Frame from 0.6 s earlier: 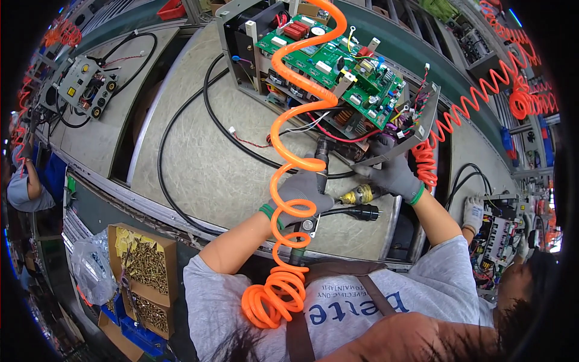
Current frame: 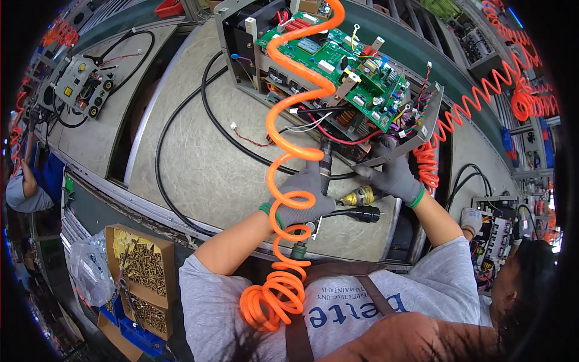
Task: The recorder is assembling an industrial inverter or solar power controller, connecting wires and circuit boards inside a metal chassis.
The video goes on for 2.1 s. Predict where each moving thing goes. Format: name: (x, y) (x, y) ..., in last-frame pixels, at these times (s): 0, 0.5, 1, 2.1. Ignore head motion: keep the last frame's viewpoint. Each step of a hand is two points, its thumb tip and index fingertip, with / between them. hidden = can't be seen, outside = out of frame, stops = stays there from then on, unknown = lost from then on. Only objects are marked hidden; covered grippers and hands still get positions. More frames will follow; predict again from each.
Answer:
pneumatic screwdriver with orange coiled hose: (320, 192) (320, 192) (321, 192) (222, 306)
left hand: (329, 203)/(312, 160) (332, 206)/(317, 169) (335, 209)/(318, 192) (218, 301)/(202, 273)

